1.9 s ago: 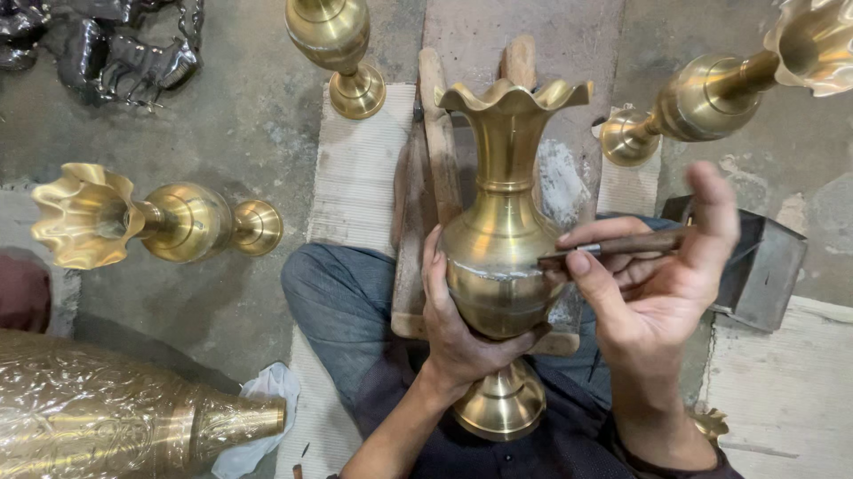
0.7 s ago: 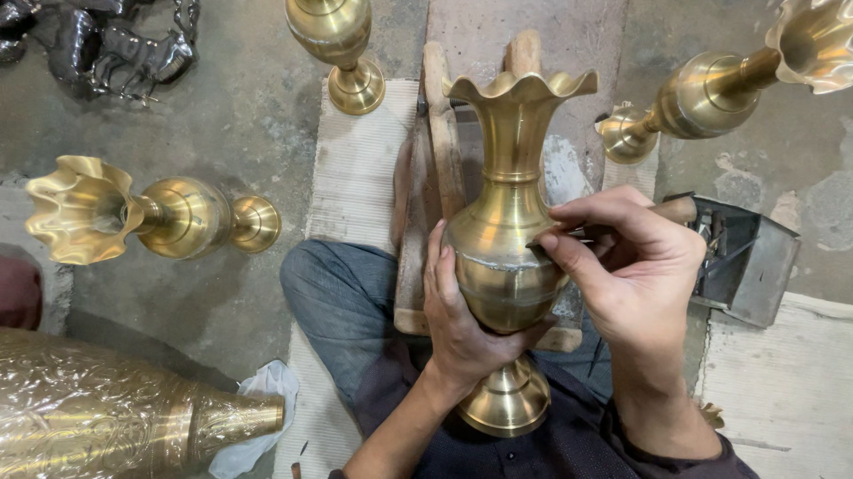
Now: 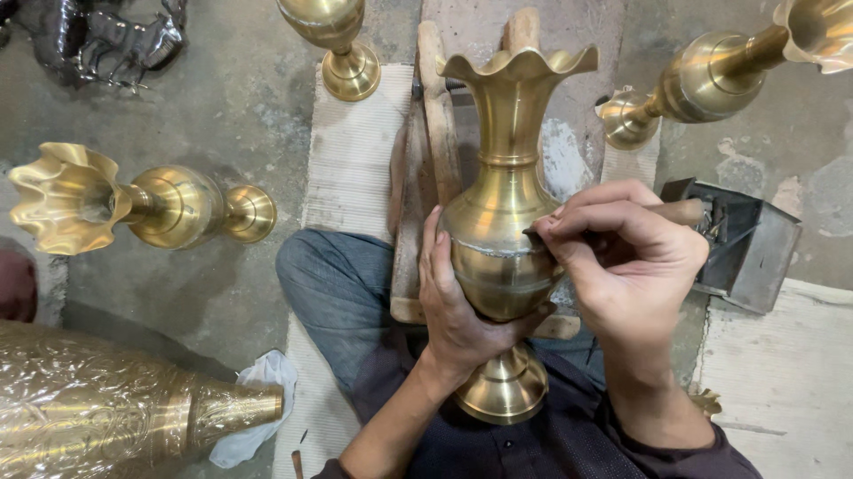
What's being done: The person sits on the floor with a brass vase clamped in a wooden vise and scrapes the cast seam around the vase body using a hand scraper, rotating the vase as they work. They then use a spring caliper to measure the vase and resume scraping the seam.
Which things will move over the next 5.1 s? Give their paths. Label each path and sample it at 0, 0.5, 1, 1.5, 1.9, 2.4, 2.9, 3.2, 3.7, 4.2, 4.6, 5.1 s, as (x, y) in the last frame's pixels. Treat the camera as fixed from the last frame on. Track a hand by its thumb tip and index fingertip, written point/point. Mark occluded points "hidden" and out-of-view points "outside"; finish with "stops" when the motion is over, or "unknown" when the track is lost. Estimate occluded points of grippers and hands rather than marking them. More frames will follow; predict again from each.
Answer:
brass vase with fluted rim and silver seam: (505, 239) (507, 240) (506, 239) (504, 236) (506, 229) (499, 211) stops
wooden-handled hand scraper: (616, 221) (620, 223) (620, 227) (617, 220) (618, 217) (605, 180) (606, 187) (608, 191) (608, 196) (608, 208) (611, 220) (610, 232)
left hand: (556, 310)/(443, 230) (558, 313)/(442, 232) (555, 310)/(441, 227) (555, 303)/(437, 221) (557, 300)/(438, 216) (553, 285)/(428, 196) (554, 289)/(427, 197) (554, 289)/(425, 196) (550, 284)/(424, 196) (551, 288)/(425, 196) (549, 299)/(427, 195) (548, 302)/(427, 197)
right hand: (546, 228)/(555, 225) (548, 230)/(557, 239) (548, 233)/(558, 242) (547, 226)/(556, 238) (547, 220)/(558, 236) (540, 185)/(545, 198) (536, 191)/(544, 204) (538, 191)/(544, 207) (537, 201)/(546, 217) (535, 208)/(547, 227) (531, 220)/(544, 240) (529, 224)/(545, 244)

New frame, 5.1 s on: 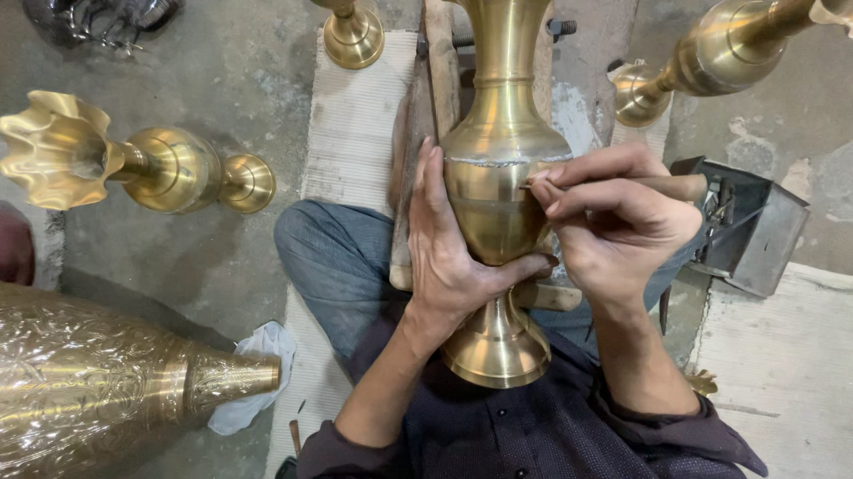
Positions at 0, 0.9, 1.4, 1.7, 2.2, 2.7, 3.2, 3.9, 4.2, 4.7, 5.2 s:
wooden-handled hand scraper: (617, 186) (615, 205) (613, 205) (613, 211) (617, 216) (614, 225) (612, 226) (611, 241) (610, 240) (606, 251) (604, 258)
left hand: (549, 267)/(428, 151) (546, 269)/(429, 147) (542, 276)/(427, 149) (540, 275)/(429, 151) (548, 281)/(433, 155) (549, 278)/(430, 156) (542, 265)/(433, 154) (533, 261)/(431, 159) (538, 259)/(432, 162) stops
right hand: (534, 179)/(549, 199) (535, 199)/(551, 219) (531, 192)/(548, 218) (533, 195)/(550, 221) (541, 201)/(557, 229) (537, 207)/(552, 235) (535, 213)/(552, 240) (538, 222)/(552, 250) (538, 222)/(551, 252) (537, 231)/(550, 258) (536, 241)/(548, 265)

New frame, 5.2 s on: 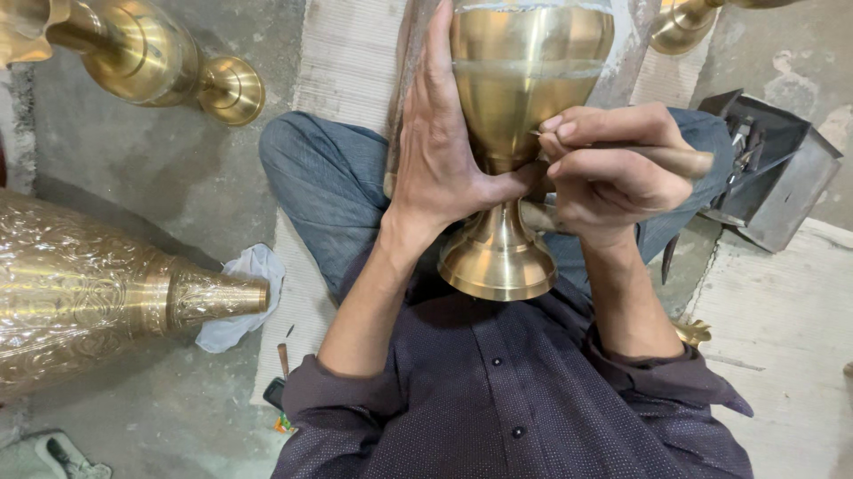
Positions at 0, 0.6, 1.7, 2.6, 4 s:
black metal caliper: hidden hidden hidden (606, 247) outside
left hand: (548, 167)/(432, 14) (552, 168)/(431, 18) (535, 176)/(432, 7) (540, 155)/outside (591, 120)/(544, 18)
right hand: (546, 131)/(558, 159) (546, 130)/(553, 166) (607, 264)/(603, 252) (631, 255)/(603, 218) (779, 10)/outside

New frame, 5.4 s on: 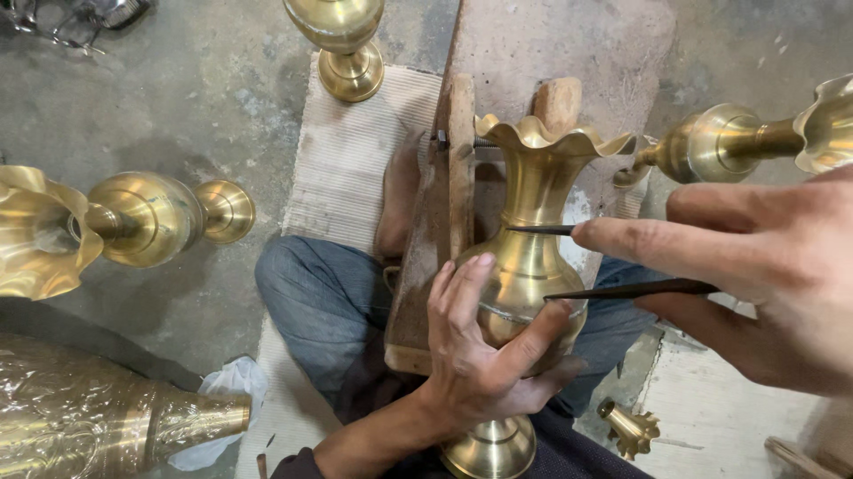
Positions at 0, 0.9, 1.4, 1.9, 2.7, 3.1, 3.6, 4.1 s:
black metal caliper: (640, 263) (548, 227) (546, 237) (539, 237) (540, 238) (541, 239) (534, 237) (539, 243)
left hand: (575, 364)/(563, 307) (589, 351)/(568, 310) (589, 352)/(570, 314) (583, 353)/(570, 315) (583, 352)/(570, 316) (577, 352)/(568, 314) stops
right hand: (649, 322)/(584, 222) (587, 236)/(505, 240) (583, 231)/(515, 238) (572, 235)/(508, 237) (580, 197)/(520, 226) (574, 213)/(517, 230) (576, 199)/(506, 228) (577, 228)/(491, 243)

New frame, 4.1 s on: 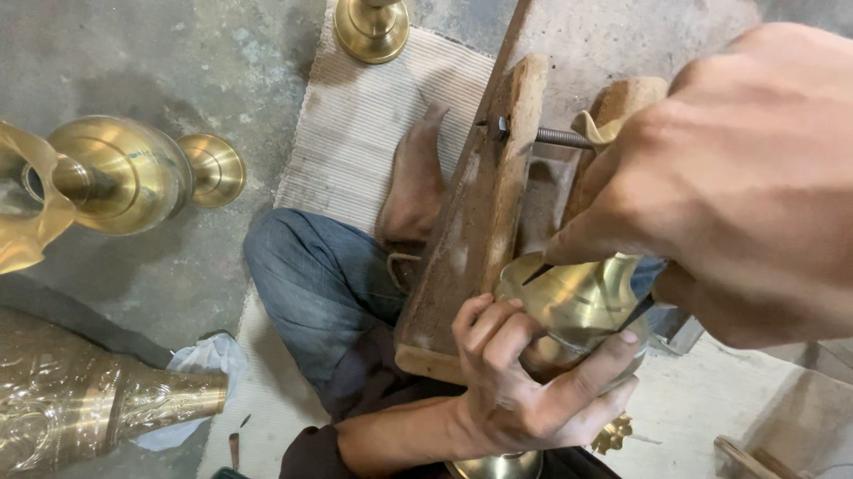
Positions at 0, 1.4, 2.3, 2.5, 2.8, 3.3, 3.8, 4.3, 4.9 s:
brass vase with fluted rim and silver seam: (570, 314) (571, 336) stops
black metal caliper: (620, 269) (736, 327) (649, 204) (643, 198) (636, 197) (639, 215) (618, 219) (619, 222) (626, 226)
left hand: (624, 375)/(632, 349) (622, 326)/(641, 303) (625, 299)/(630, 238) (617, 296)/(620, 242) (613, 292)/(604, 242) (633, 317)/(649, 267) (619, 316)/(640, 265) (626, 316)/(641, 267) (628, 316)/(649, 271)
right hand: (676, 260)/(554, 258) (789, 314)/outside (667, 288)/(673, 247) (659, 277)/(663, 239) (649, 271)/(652, 233) (624, 278)/(620, 248) (593, 287)/(589, 268) (585, 289)/(583, 270) (594, 288)/(593, 271)

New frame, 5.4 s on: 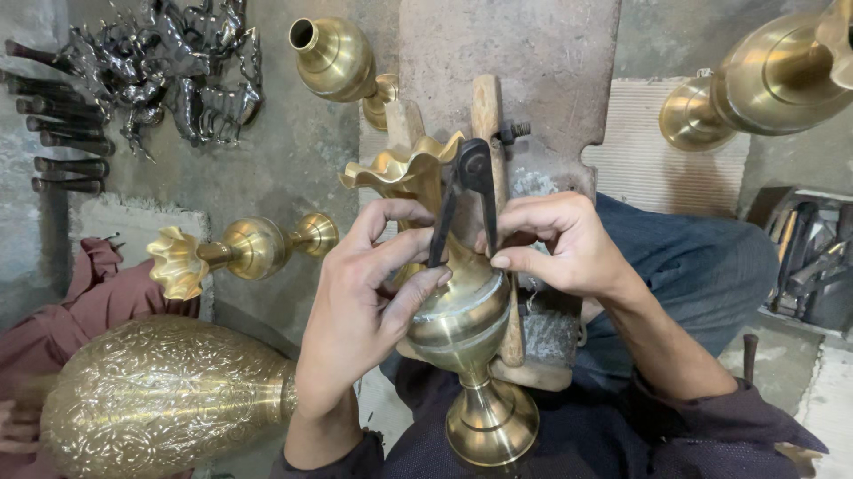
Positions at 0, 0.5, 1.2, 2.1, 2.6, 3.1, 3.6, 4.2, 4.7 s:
brass vase with fluted rim and silver seam: (457, 302) (457, 302) (457, 302) (446, 315) (456, 324) stops
black metal caliper: (468, 197) (452, 208) (313, 245) (315, 245) (422, 213) (445, 209) (455, 213) (502, 256) (503, 256)
left hand: (440, 277)/(443, 234) (436, 279)/(434, 248) (367, 273)/(364, 266) (367, 263)/(368, 254) (420, 291)/(432, 268) (428, 295)/(444, 273) (435, 299)/(444, 275) (443, 320)/(450, 285) (442, 320)/(450, 286)
right hand: (499, 262)/(487, 240) (541, 288)/(525, 217) (512, 197)/(523, 113) (436, 217)/(455, 188) (510, 227)/(523, 191) (512, 286)/(512, 254) (517, 291)/(518, 263) (526, 302)/(516, 279) (519, 301)/(509, 282)

